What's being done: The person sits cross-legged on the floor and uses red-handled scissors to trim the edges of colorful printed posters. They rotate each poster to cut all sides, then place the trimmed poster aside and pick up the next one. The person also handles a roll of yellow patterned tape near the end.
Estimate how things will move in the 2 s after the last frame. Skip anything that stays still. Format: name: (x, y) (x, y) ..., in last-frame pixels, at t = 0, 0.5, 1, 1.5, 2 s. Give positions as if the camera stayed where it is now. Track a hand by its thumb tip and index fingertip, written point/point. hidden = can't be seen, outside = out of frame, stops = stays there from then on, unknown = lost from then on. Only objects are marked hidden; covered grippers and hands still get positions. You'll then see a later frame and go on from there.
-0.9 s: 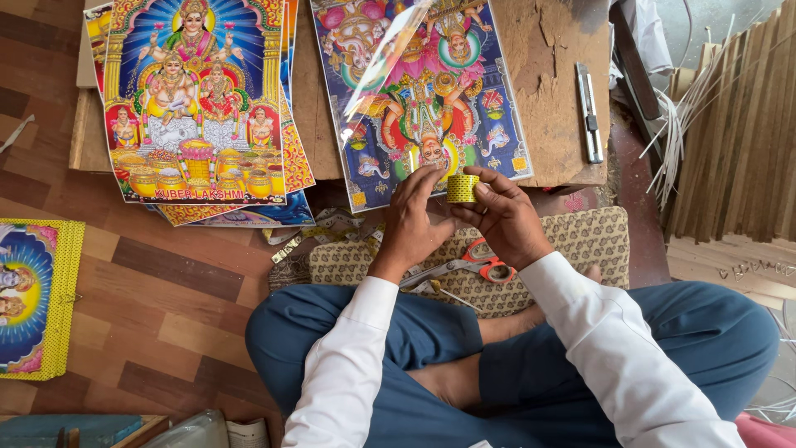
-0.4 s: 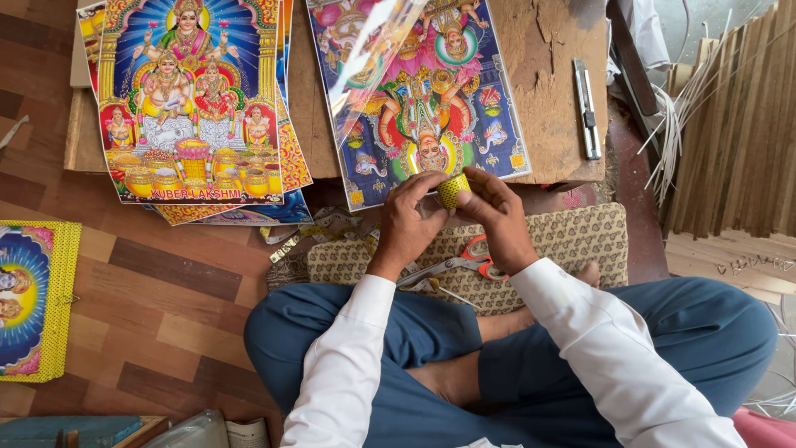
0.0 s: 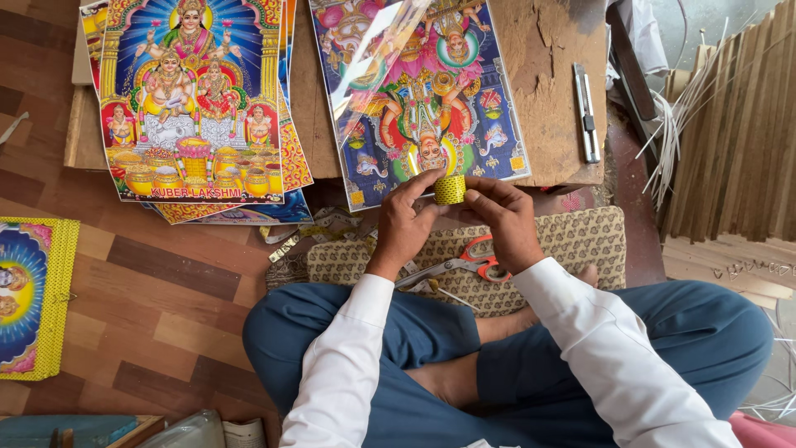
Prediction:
roll of yellow patterned tape: (449, 189) (436, 196) stops
left hand: (442, 204)/(443, 169) (425, 197)/(439, 169) (417, 199)/(435, 171) stops
right hand: (471, 193)/(465, 180) (446, 211)/(449, 202) (446, 213)/(447, 208) stops

